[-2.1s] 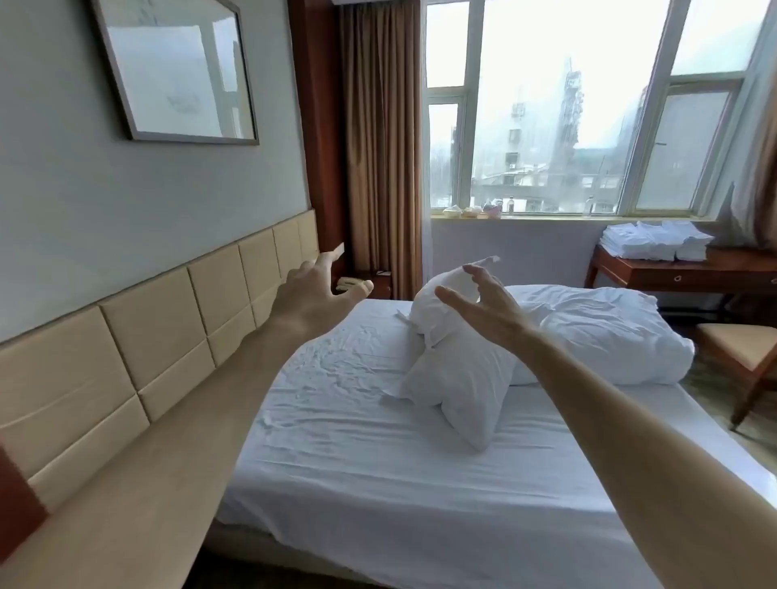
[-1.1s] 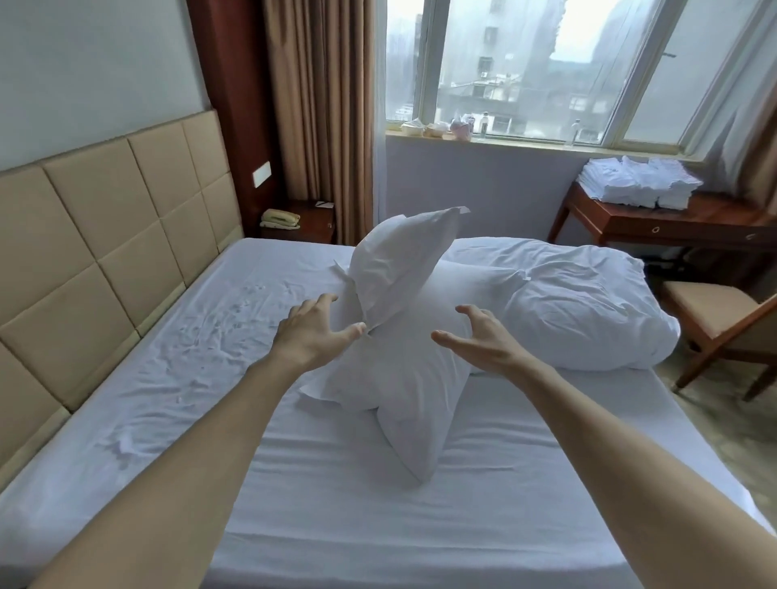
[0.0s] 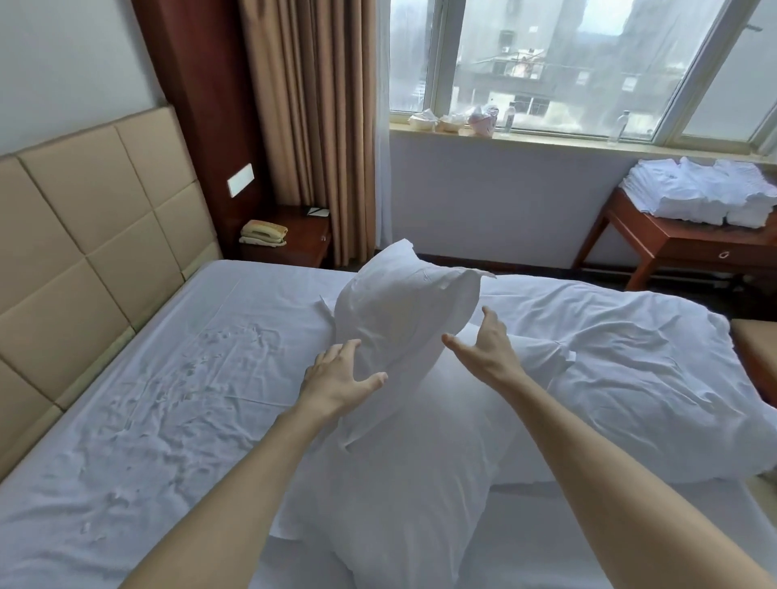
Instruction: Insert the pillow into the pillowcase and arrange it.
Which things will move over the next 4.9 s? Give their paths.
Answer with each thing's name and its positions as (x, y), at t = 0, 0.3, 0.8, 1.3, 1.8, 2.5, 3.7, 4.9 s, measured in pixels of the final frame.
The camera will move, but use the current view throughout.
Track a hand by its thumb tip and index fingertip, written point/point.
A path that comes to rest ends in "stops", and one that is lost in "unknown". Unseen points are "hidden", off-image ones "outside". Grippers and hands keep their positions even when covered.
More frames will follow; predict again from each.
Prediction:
white pillow: (398, 322) (398, 322) (377, 336) (347, 342) (295, 443) (252, 520) outside (267, 508)
left hand: (384, 371)/(357, 337) (420, 355)/(390, 322) (383, 278)/(384, 296) (334, 387)/(330, 384) (212, 451)/(224, 462) (163, 575)/(146, 535) outside (257, 466)/(238, 465)
right hand: (444, 336)/(485, 309) (457, 281)/(489, 284) (430, 301)/(434, 320) (348, 428)/(329, 426) (301, 426)/(269, 349) (154, 551)/(182, 514) (188, 559)/(172, 570) (424, 389)/(410, 383)

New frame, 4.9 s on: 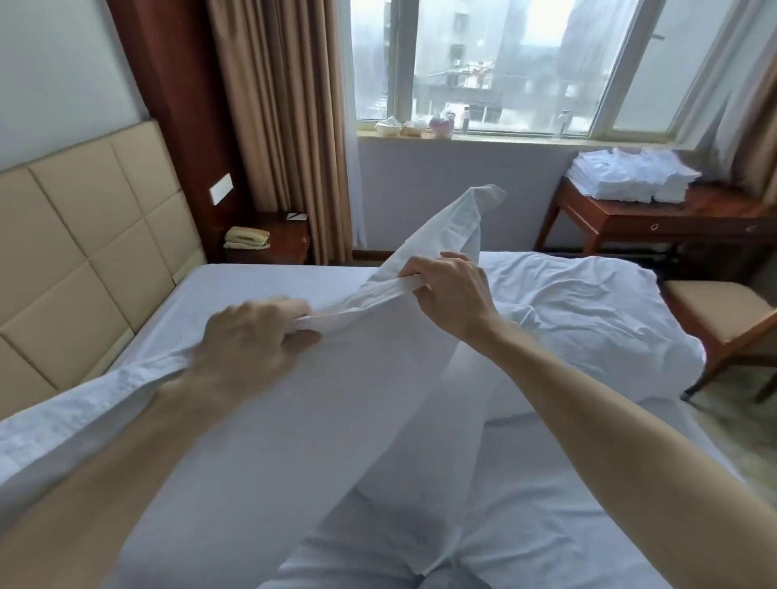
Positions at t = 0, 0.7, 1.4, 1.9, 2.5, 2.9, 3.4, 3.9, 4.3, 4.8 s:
white pillow: (303, 419) (493, 459) (625, 544) (633, 512) (574, 467) stops
white pillow: (443, 455) (443, 455) (443, 455) (443, 455) (443, 455) (443, 455) (443, 455) (443, 455) (408, 326) (432, 332)
left hand: (320, 327)/(306, 329) (545, 379)/(532, 373) (723, 497)/(708, 495) (703, 428)/(694, 426) (610, 426)/(592, 397) (604, 416)/(580, 392) (479, 411)/(450, 398) (390, 393)/(353, 386) (390, 395)/(361, 391) (391, 388)/(390, 393)
right hand: (422, 283)/(413, 280) (674, 364)/(653, 358) outside outside (697, 434)/(676, 409) (667, 413)/(647, 393) (551, 386)/(536, 365) (444, 355)/(436, 326) (427, 359)/(426, 329) (414, 351)/(389, 324)

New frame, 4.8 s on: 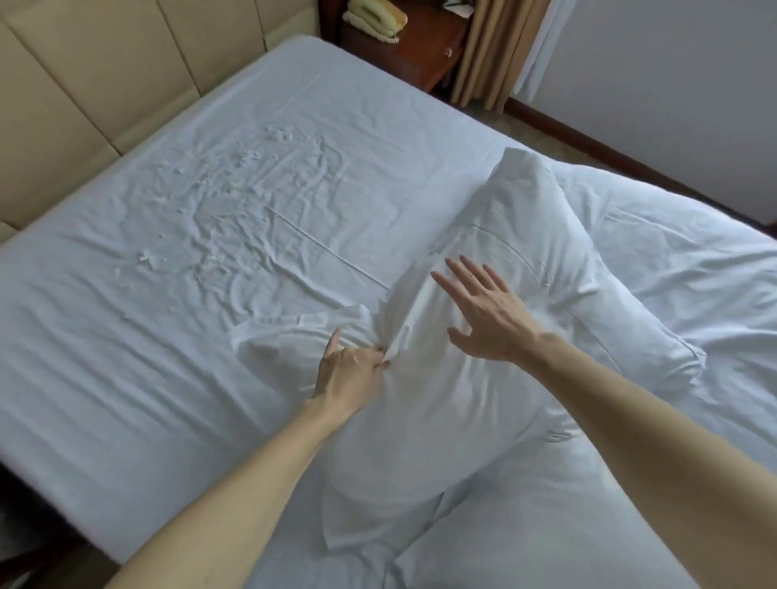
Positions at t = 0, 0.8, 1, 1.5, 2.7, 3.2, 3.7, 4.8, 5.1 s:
white pillow: (467, 358) (471, 413) (474, 431) (443, 495) outside outside outside outside outside
left hand: (386, 354)/(385, 354) (403, 406)/(390, 351) (383, 416)/(392, 411) (361, 485)/(376, 480) outside outside outside (684, 538)/(669, 527) (653, 542)/(639, 524)
right hand: (446, 329)/(436, 267) (459, 393)/(467, 398) (475, 423)/(478, 429) (471, 417)/(461, 399) outside unknown

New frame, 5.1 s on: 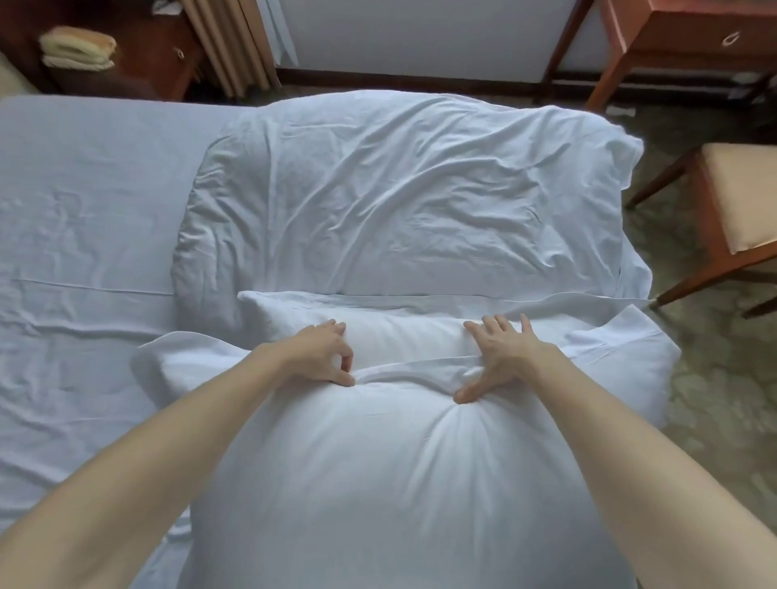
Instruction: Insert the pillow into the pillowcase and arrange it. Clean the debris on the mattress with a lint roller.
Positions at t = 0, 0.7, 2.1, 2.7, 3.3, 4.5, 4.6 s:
white pillow: (419, 330) (410, 340) (383, 322) (383, 322) (383, 322) hidden hidden
white pillow: (407, 480) (411, 474) (351, 453) stops
left hand: (351, 382)/(345, 374) (358, 363)/(350, 359) (260, 375)/(265, 342) (239, 472)/(251, 416) outside unknown
right hand: (457, 400)/(468, 325) (453, 377)/(473, 368) (391, 433)/(421, 365) (403, 544)/(439, 476) outside outside outside

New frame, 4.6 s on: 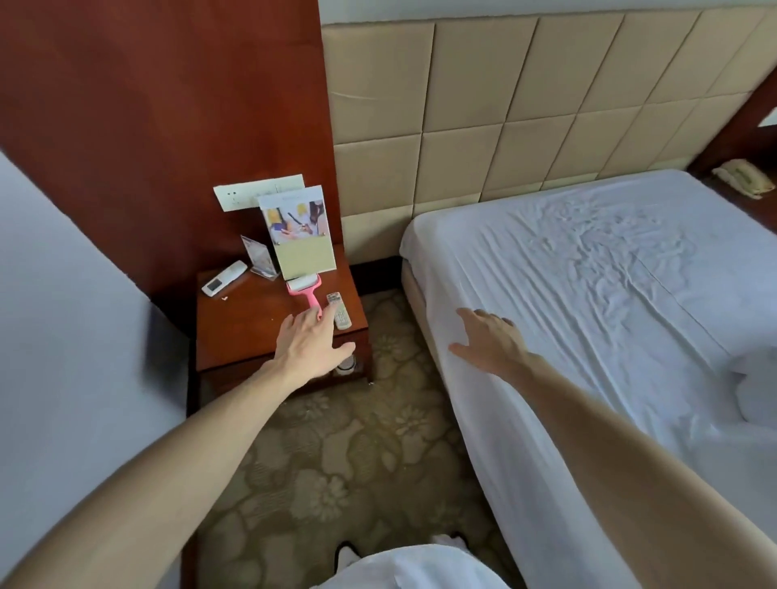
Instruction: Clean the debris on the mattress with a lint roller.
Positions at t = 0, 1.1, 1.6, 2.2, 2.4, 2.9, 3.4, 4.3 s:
pink lint roller: (306, 289) (306, 289) (306, 289) (305, 287) (303, 286) (342, 247) (483, 227) (591, 231)
left hand: (354, 344)/(331, 312) (285, 272)/(268, 267) (262, 275)/(250, 271) (264, 288)/(257, 282) (261, 289)/(254, 283) (314, 251)/(310, 241) (434, 220)/(430, 208) (542, 211)/(544, 196)
right hand: (450, 341)/(461, 314) (344, 265)/(350, 254) (305, 290)/(310, 286) (310, 303)/(314, 295) (310, 302)/(312, 293) (344, 255)/(354, 250) (479, 246)/(496, 236) (599, 244)/(609, 235)

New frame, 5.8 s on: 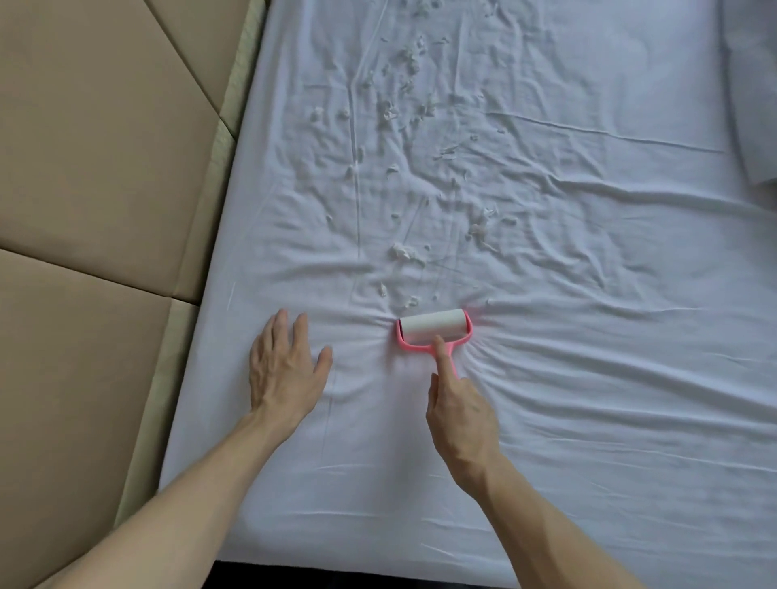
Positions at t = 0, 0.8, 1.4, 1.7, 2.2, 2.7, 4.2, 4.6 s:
pink lint roller: (436, 338) (416, 248) (397, 175) (389, 149) (381, 120) (372, 89) (318, 123) hidden
left hand: (323, 349)/(298, 319) (308, 216)/(280, 193) (302, 164)/(282, 140) (302, 172)/(281, 142) (302, 176)/(280, 145) (302, 176)/(281, 148) outside/(244, 90) unknown
right hand: (443, 378)/(447, 329) (428, 294)/(423, 238) (407, 223)/(403, 168) (402, 198)/(396, 139) (392, 168)/(389, 114) (382, 135)/(380, 83) (444, 204)/(429, 139) unknown

